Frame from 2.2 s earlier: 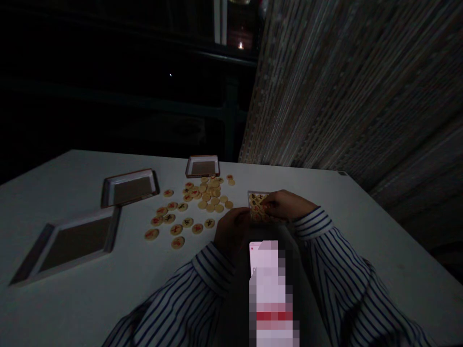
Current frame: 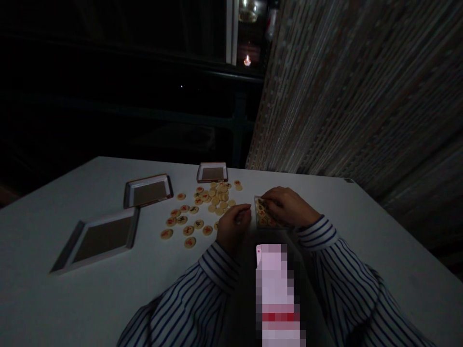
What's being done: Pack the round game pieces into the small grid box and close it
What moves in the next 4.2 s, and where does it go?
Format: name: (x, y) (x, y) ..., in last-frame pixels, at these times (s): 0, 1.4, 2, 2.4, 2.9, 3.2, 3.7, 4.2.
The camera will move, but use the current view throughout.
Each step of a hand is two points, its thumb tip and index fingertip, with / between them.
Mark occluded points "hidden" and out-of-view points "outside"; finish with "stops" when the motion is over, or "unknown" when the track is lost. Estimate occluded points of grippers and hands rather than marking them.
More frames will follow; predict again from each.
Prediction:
left hand: (250, 212)/(251, 207) (157, 209)/(166, 204) (160, 211)/(168, 204) (161, 211)/(168, 204) (159, 207)/(165, 201) (162, 205)/(166, 200) (167, 207)/(171, 202) (171, 211)/(175, 202)
right hand: (269, 203)/(260, 200) (186, 210)/(184, 205) (175, 218)/(175, 214) (175, 218)/(176, 214) (174, 214)/(180, 209) (171, 211)/(177, 205) (170, 213)/(171, 205) (173, 214)/(175, 205)

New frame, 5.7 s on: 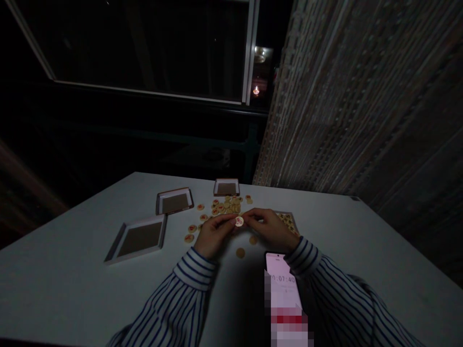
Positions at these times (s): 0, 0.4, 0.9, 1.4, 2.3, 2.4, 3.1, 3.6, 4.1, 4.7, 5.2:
round wooden game piece with red character: (239, 222) (249, 219) (262, 219) (272, 215) (274, 215) (274, 215) (276, 216) (285, 215) (286, 220) stops
left hand: (239, 220)/(239, 216) (248, 218)/(248, 214) (261, 218)/(261, 214) (272, 214)/(270, 210) (273, 215)/(272, 212) (273, 215)/(272, 212) (274, 217)/(274, 214) (268, 219)/(269, 216) (268, 222)/(271, 220) stops
right hand: (244, 220)/(238, 220) (254, 223)/(247, 217) (266, 223)/(261, 216) (276, 220)/(270, 212) (277, 219)/(270, 212) (276, 219)/(270, 213) (277, 220)/(272, 216) (288, 218)/(283, 214) (289, 224)/(285, 221) (288, 225)/(287, 226) (289, 225)/(288, 227)

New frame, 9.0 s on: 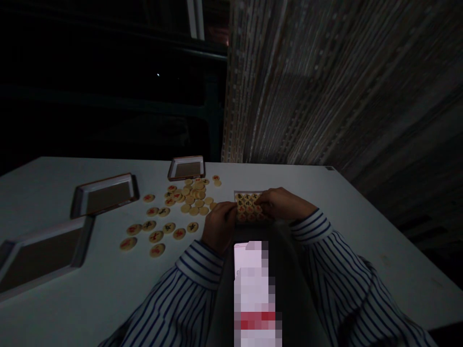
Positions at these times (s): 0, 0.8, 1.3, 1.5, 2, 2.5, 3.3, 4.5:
right hand: (266, 207)/(260, 209) (267, 210)/(259, 210) (266, 209)/(260, 210) (266, 209)/(259, 209) (265, 209)/(258, 209) (265, 209)/(259, 209) (259, 210)/(251, 209) (253, 210)/(243, 203)

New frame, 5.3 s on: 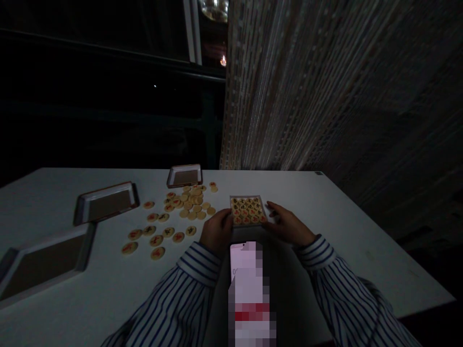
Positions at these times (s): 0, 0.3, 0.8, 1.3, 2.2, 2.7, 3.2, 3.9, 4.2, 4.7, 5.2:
left hand: (231, 217)/(234, 210) (232, 218)/(234, 212) (232, 219)/(235, 212) (232, 219)/(235, 212) (232, 219)/(234, 212) (216, 207)/(216, 202) (206, 212)/(205, 206) (203, 223)/(203, 217) stops
right hand: (264, 224)/(268, 203) (266, 228)/(263, 205) (267, 227)/(260, 206) (267, 226)/(260, 205) (267, 226)/(260, 206) (270, 215)/(268, 204) (273, 212)/(268, 206) (270, 216)/(264, 214) stops

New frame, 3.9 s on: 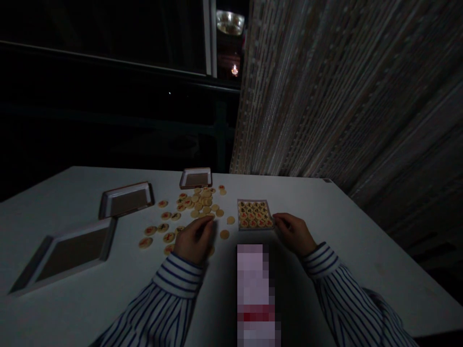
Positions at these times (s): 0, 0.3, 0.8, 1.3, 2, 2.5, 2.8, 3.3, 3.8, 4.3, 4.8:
left hand: (213, 223)/(213, 218) (212, 223)/(213, 218) (212, 223)/(212, 218) (211, 223)/(212, 218) (204, 220)/(207, 215) (165, 220)/(169, 217) (143, 213)/(148, 210) (133, 217)/(138, 212) (125, 221)/(131, 219) (117, 222)/(126, 213) (121, 224)/(132, 214)
right hand: (277, 220)/(272, 218) (277, 221)/(271, 219) (277, 221)/(271, 218) (278, 220)/(272, 218) (283, 213)/(279, 211) (273, 211)/(270, 209) (263, 205)/(260, 203) (248, 200)/(247, 199) (230, 194)/(231, 196) (214, 199)/(214, 200) (211, 203)/(209, 203)

